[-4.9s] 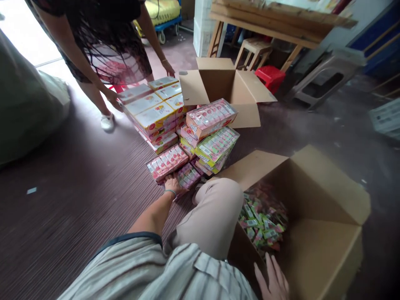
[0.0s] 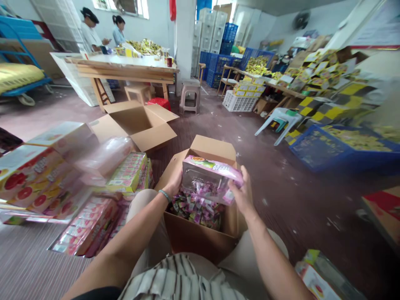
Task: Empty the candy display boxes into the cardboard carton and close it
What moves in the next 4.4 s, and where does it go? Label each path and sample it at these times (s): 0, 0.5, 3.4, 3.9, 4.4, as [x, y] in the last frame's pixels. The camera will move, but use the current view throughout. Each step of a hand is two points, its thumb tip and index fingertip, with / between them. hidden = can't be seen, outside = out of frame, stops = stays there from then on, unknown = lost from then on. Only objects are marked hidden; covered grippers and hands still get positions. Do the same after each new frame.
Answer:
pink and yellow candy display box: hidden hidden [129, 223] [128, 227] [112, 216]
left hand: [188, 161]/[196, 164] [183, 166]/[193, 166] [139, 226]/[122, 225] [133, 230]/[124, 229] [105, 222]/[105, 209]
right hand: [233, 178]/[245, 166] [239, 174]/[242, 157] unknown

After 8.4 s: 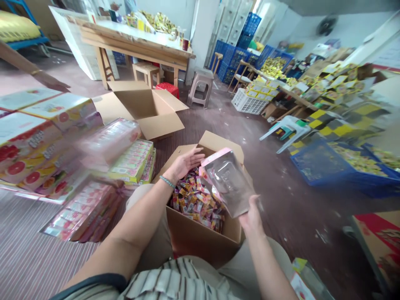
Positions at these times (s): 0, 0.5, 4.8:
pink and yellow candy display box: [227, 181] [218, 182] hidden
peach-colored candy display box: [82, 209] [82, 209] [92, 209]
left hand: [194, 148]/[201, 150] [200, 175]/[199, 170] [78, 220]/[85, 201]
right hand: [254, 190]/[242, 185] [240, 194]/[229, 190] unknown

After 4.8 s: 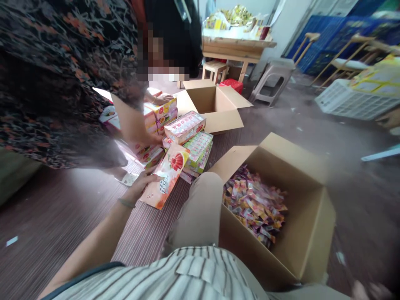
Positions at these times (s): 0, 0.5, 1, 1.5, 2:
peach-colored candy display box: [165, 176] [295, 180] [285, 181] [287, 185] [291, 196]
left hand: [162, 179]/[164, 168] [275, 157]/[286, 165] [281, 168]/[291, 172] [279, 163]/[288, 175] [268, 165]/[272, 171]

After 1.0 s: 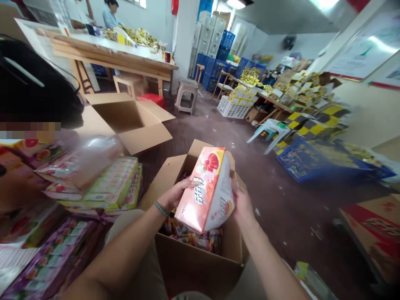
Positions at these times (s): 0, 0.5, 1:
peach-colored candy display box: [206, 189] [210, 189] [217, 195]
left hand: [197, 182]/[207, 179] [199, 172]/[209, 179] [195, 174]/[200, 177]
right hand: [230, 179]/[227, 181] [226, 177]/[225, 184] [247, 199]/[244, 202]

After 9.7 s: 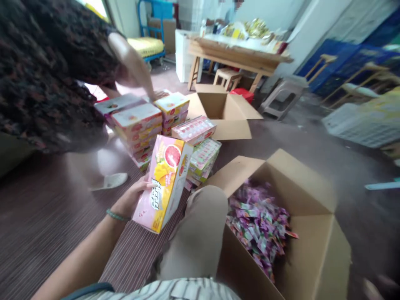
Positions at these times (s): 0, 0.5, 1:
pink and yellow candy display box: [163, 183] [322, 220] [302, 208]

